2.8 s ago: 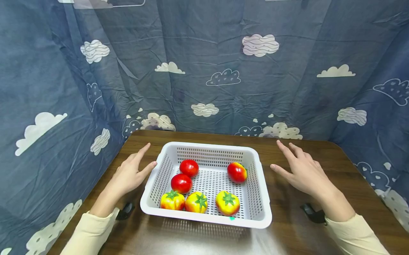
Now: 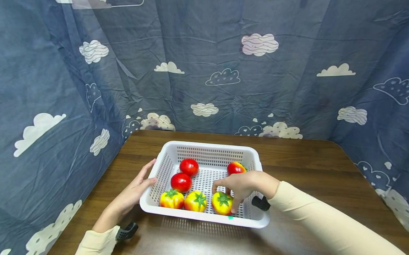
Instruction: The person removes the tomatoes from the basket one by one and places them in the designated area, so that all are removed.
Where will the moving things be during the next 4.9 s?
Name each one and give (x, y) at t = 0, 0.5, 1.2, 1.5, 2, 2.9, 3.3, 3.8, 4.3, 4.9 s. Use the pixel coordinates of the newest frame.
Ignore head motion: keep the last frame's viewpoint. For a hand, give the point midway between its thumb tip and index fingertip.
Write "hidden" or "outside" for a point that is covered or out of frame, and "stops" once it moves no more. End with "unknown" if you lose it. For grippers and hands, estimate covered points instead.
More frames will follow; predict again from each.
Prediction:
yellow-red tomato: (222, 203) (222, 197) (232, 176) (238, 169) (249, 158) (273, 151) (277, 154) (277, 158) (276, 161) (275, 163)
right hand: (229, 203) (228, 197) (237, 175) (243, 168) (255, 157) (277, 148) (281, 151) (282, 156) (281, 159) (281, 160)

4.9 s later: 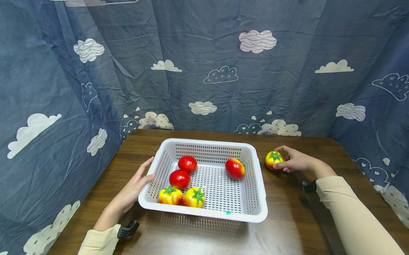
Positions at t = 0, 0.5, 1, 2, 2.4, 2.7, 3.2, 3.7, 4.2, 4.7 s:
yellow-red tomato: (235, 169) (235, 169) (235, 169) (235, 169) (235, 169) (235, 169) (235, 169) (235, 169) (230, 169) (225, 171)
right hand: (279, 157) (280, 157) (283, 156) (276, 140) (266, 140) (257, 144) (242, 155) (237, 163) (236, 167) (230, 169)

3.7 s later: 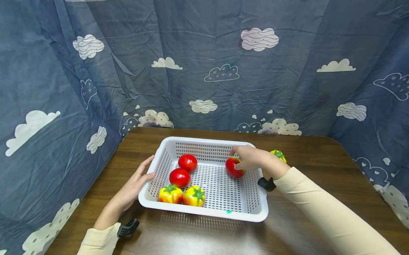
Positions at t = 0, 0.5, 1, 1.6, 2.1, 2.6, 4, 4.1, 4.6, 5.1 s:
yellow-red tomato: (235, 167) (231, 168) (226, 170) (222, 171) (222, 170) (224, 166) (236, 151) (239, 149) (256, 145) (268, 145)
right hand: (238, 162) (236, 166) (230, 168) (223, 171) (223, 170) (227, 165) (239, 151) (241, 149) (259, 143) (271, 144)

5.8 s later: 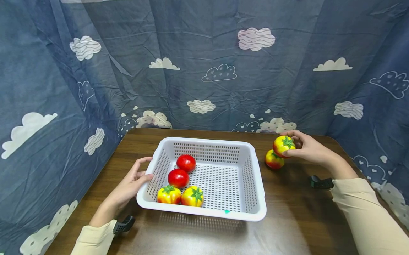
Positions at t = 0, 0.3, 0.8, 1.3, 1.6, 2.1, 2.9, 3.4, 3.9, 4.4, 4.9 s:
yellow-red tomato: (284, 147) (289, 147) (297, 153) (300, 161) (298, 163) (296, 163) stops
right hand: (286, 144) (291, 145) (300, 150) (304, 156) (302, 160) (300, 159) (298, 158) (298, 152) (284, 139) (253, 142) (224, 159)

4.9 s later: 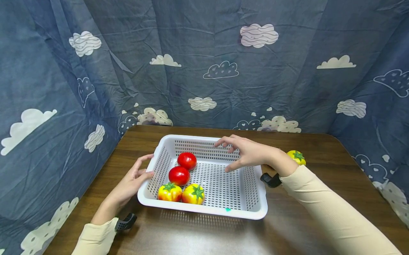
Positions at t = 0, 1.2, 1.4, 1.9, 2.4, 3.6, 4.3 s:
right hand: (225, 158) (203, 190) (202, 193) (201, 195) (199, 195) (200, 195) (203, 192)

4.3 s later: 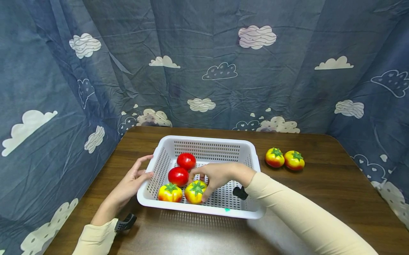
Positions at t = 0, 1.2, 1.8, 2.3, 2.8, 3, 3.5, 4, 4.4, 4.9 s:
yellow-red tomato: (196, 192) (204, 183) (210, 179) (217, 174) (224, 170) (227, 168) (231, 164) (236, 160) (243, 156) (257, 151)
right hand: (202, 192) (210, 182) (217, 178) (223, 173) (229, 169) (232, 167) (237, 163) (242, 159) (249, 155) (263, 150)

